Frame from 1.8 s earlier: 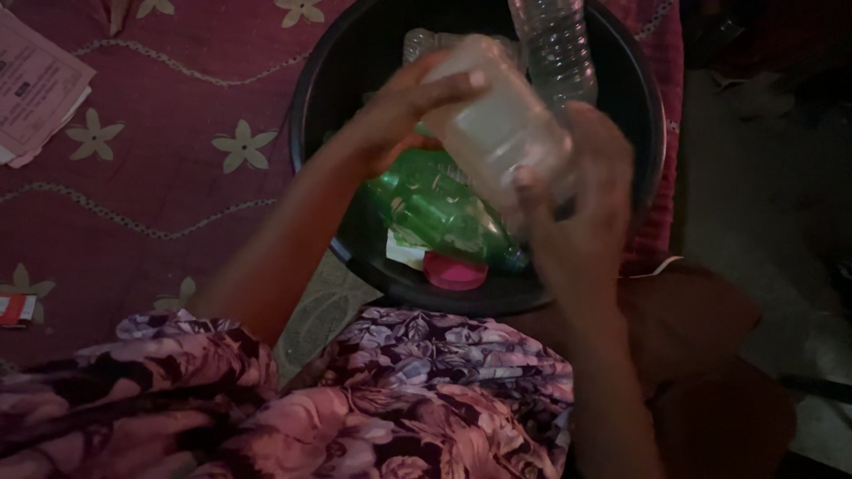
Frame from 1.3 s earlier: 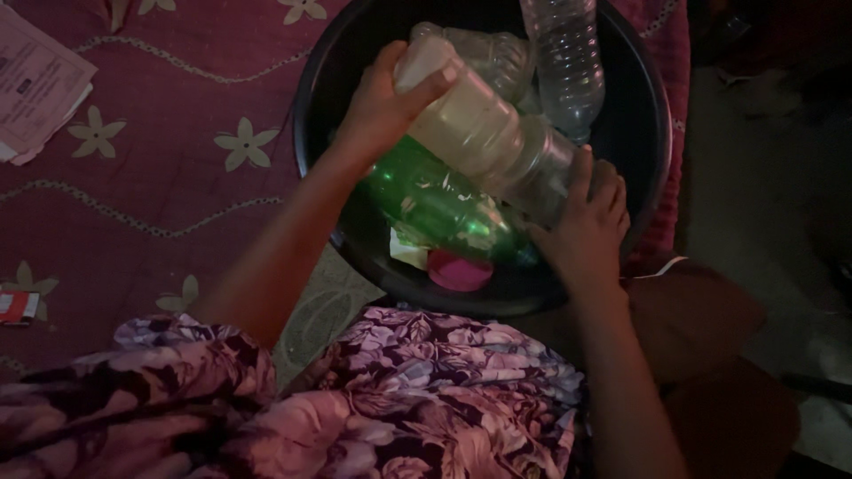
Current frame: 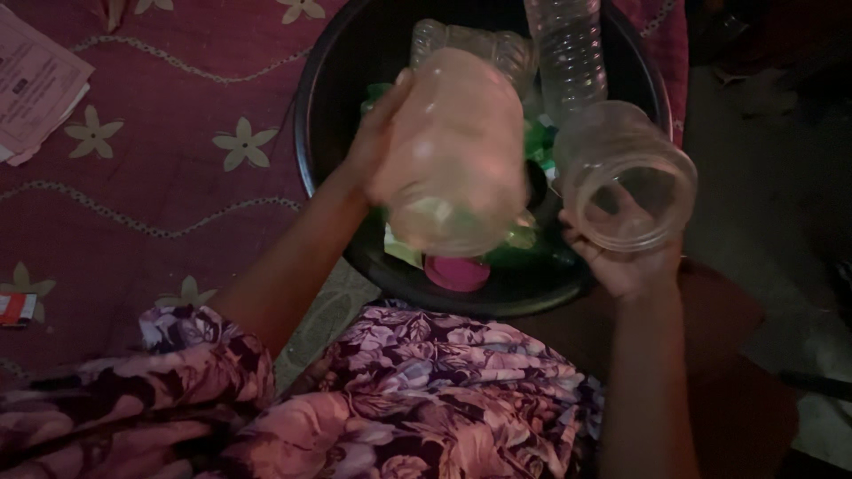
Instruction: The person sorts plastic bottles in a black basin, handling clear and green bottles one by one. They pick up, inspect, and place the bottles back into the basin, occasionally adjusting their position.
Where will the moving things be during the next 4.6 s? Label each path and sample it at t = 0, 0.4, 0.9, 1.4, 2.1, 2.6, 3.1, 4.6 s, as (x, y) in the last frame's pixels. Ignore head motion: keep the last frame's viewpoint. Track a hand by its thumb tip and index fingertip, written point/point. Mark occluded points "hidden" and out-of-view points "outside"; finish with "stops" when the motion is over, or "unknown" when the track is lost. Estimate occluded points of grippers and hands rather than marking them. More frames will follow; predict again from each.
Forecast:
cloudy ribbed plastic jar: (453, 153) (487, 276) (506, 297) (489, 291) (525, 136) (485, 89) (382, 186) (382, 186)
clear wide-mouth plastic jar: (623, 176) (585, 172) (563, 158) (567, 162) (591, 145) (541, 149) (582, 158) (582, 158)
dark green bottle with blue neck ring: (499, 246) (499, 246) (499, 246) (499, 246) (499, 246) (499, 246) (444, 209) (607, 112)
light green bottle with dark cap: (532, 140) (532, 140) (532, 140) (532, 140) (532, 140) (532, 140) hidden (436, 117)
left hand: (402, 82)/(474, 97) (430, 72)/(463, 77) (469, 328)/(554, 216) (486, 264)/(534, 172) (493, 209)/(552, 73) (475, 118)/(465, 31) (402, 75)/(388, 68) (402, 137)/(376, 81)
right hand: (679, 175)/(603, 159) (658, 169)/(597, 156) (608, 174)/(584, 163) (577, 195)/(608, 175) (551, 199)/(605, 171) (495, 259)/(575, 152) (527, 211)/(569, 164) (548, 216)/(641, 162)

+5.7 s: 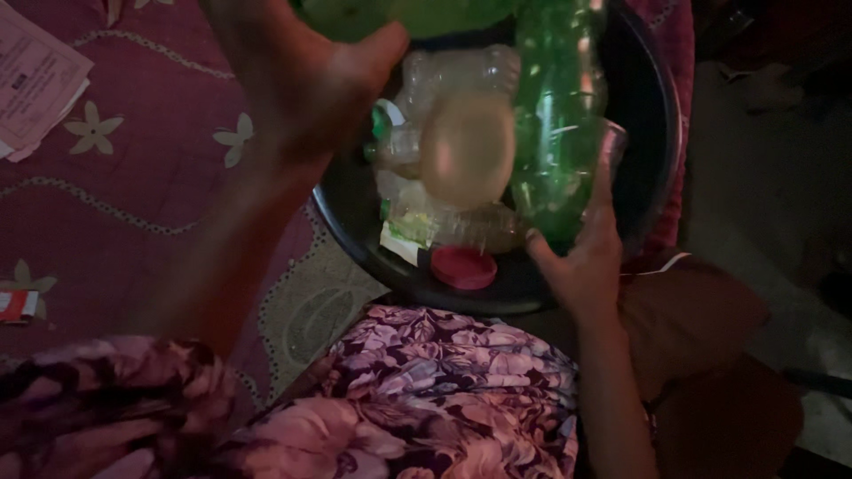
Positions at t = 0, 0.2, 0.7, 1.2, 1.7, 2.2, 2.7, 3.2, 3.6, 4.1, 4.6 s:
clear wide-mouth plastic jar: (606, 157) (606, 157) (582, 176) (581, 173) (578, 182) (750, 146) (588, 131) (536, 110) (536, 110) (536, 110) (597, 158)
dark green bottle with blue neck ring: (559, 113) (497, 147) (459, 95) (459, 95) (459, 95) (459, 95) (459, 95) (450, 96) (443, 89) (451, 104) (463, 93)
light green bottle with dark cap: (457, 52) (462, 25) (551, 91) (554, 99) (555, 65) (583, 118) (547, 229) (604, 148) (611, 162) (548, 123) (533, 127)
right hand: (538, 234)/(614, 156) (521, 238)/(564, 167) (577, 220)/(601, 191) (525, 219)/(607, 153) (613, 212)/(694, 190) (810, 240)/(830, 211) (580, 193)/(661, 162) (533, 225)/(620, 172) (615, 200)/(665, 164) (520, 196)/(588, 140) (549, 231)/(608, 168)

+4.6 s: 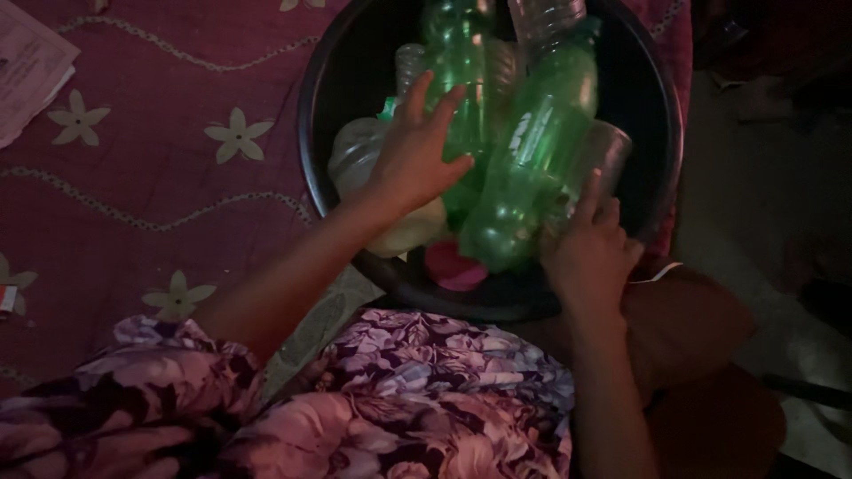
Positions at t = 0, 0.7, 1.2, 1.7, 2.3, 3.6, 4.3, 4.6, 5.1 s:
clear wide-mouth plastic jar: (592, 166) (639, 172) (583, 117) (565, 166) (565, 166) (565, 166) (565, 166) (565, 166) (576, 164)
dark green bottle with blue neck ring: (462, 100) (466, 85) (483, 106) (448, 107) (483, 107) (500, 96) (559, 90) (452, 104) (455, 102)
light green bottle with dark cap: (535, 153) (535, 153) (535, 153) (545, 206) (684, 134) (446, 137) (488, 184) stops
left hand: (468, 160)/(458, 83) (455, 172)/(474, 100) (478, 178)/(479, 100) (455, 144)/(439, 69) (474, 153)/(482, 77) (430, 78)/(415, 58) (467, 117)/(434, 64) (427, 68)/(384, 31) (468, 95)/(421, 39)
right hand: (541, 236)/(601, 175) (674, 205)/(754, 187) (588, 176)/(665, 149) (524, 225)/(598, 175) (603, 204)/(735, 138) (483, 226)/(549, 158) (558, 207)/(612, 159) (524, 218)/(555, 171) (539, 214)/(621, 160)

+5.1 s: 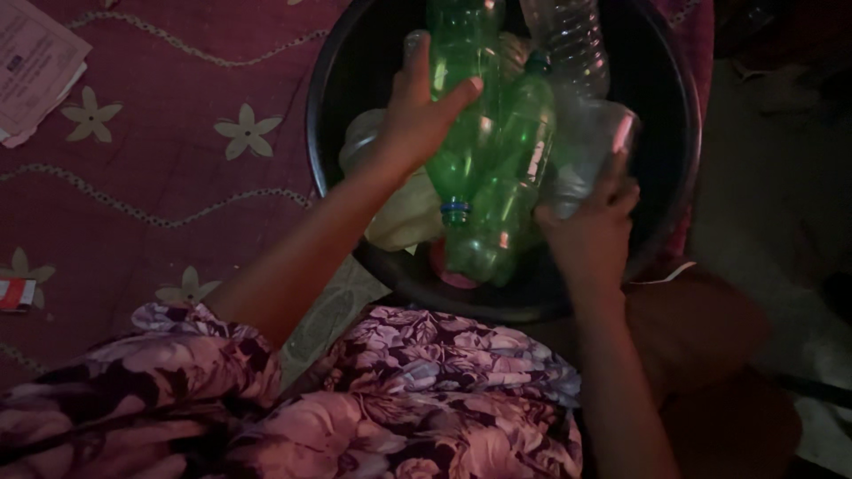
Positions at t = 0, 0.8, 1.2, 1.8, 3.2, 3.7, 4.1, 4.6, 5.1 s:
clear wide-mouth plastic jar: (590, 157) (572, 106) (516, 106) (529, 107) (600, 151) (660, 151) (569, 106) (474, 114) (470, 111)
dark green bottle with blue neck ring: (463, 96) (476, 115) (454, 56) (475, 50) (465, 90) (471, 84) (488, 115) (514, 114) (540, 113)
light green bottle with dark cap: (506, 180) (506, 180) (506, 180) (623, 165) (519, 172) (519, 172) (519, 172) (561, 195) (589, 173)
left hand: (477, 88)/(429, 32) (481, 116)/(448, 58) (463, 72)/(437, 19) (472, 83)/(451, 43) (476, 132)/(447, 52) (478, 170)/(466, 84) (486, 108)/(473, 66) (435, 50)/(406, 11) (470, 76)/(414, 14)
right hand: (547, 209)/(631, 155) (525, 197)/(636, 128) (477, 223)/(566, 136) (611, 207)/(658, 161) (545, 200)/(638, 145) (655, 198)/(768, 155) (557, 179)/(653, 147) (535, 196)/(591, 149) (575, 208)/(670, 177)

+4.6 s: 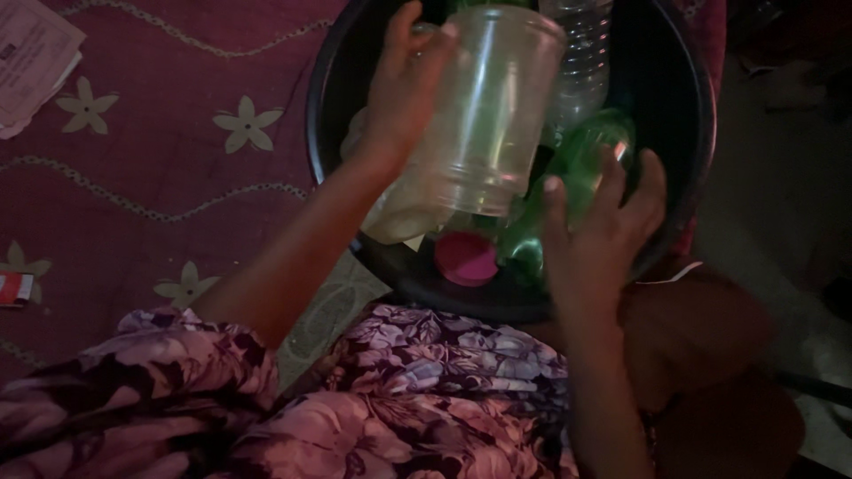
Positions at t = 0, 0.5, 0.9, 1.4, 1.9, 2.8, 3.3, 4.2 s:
clear wide-mouth plastic jar: (486, 110) (483, 107) (518, 125) hidden hidden (550, 171) stops
dark green bottle with blue neck ring: (524, 111) (552, 110) (574, 109) (574, 109) (574, 109) (581, 114) (753, 131) (548, 76)
light green bottle with dark cap: (570, 193) (599, 171) (629, 121) (502, 114) (498, 131) (435, 97) (473, 144) (455, 128)
left hand: (445, 44)/(415, 3) (480, 71)/(423, 7) (524, 158)/(487, 83) (476, 71)/outside (492, 76)/(437, 11) (458, 49)/outside (494, 105)/(474, 72) (476, 113)/(453, 43)
right hand: (544, 194)/(603, 147) (584, 206)/(683, 176) (583, 194)/(701, 139) (499, 188)/(550, 116) (543, 222)/(612, 167) (585, 228)/(602, 224) (683, 253)/(690, 245) (557, 224)/(636, 131)

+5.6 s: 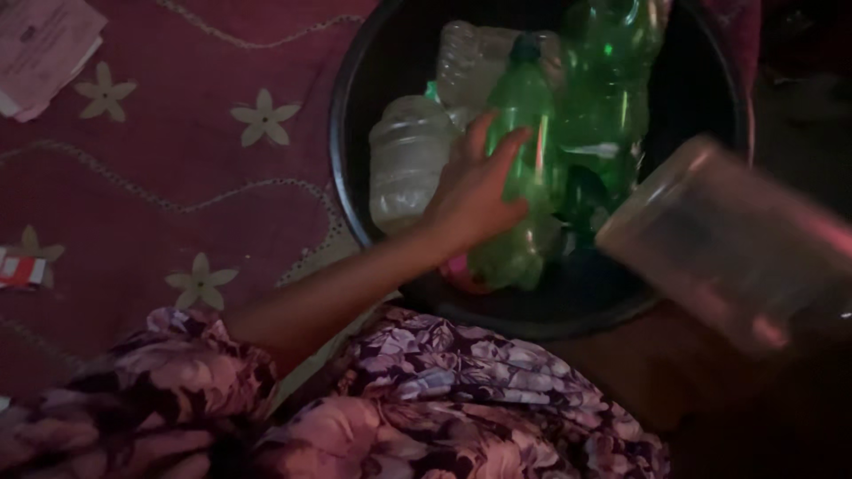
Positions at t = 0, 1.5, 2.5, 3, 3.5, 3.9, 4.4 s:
cloudy ribbed plastic jar: (409, 162) (418, 166) (518, 62) (525, 70) (554, 130) (511, 111) (507, 111)
clear wide-mouth plastic jar: (719, 250) (406, 138) stops
dark green bottle with blue neck ring: (608, 100) (608, 100) (608, 100) (662, 145) (691, 122) (609, 151) (623, 120)
light green bottle with dark cap: (519, 166) (537, 198) (562, 149) (562, 149) (562, 149) (562, 149) (713, 183)
left hand: (523, 207)/(525, 129) (452, 218)/(451, 144) (527, 112)/(467, 31) (520, 132)/(474, 43) (526, 197)/(515, 124) (549, 170)/(525, 95) (545, 195)/(532, 151)
right hand: (737, 234)/(742, 206) (608, 283)/(633, 221) (626, 222)/(654, 188) (604, 204)/(712, 175) (646, 176)/(744, 141) (596, 221)/(664, 188) (697, 214)/(791, 174)

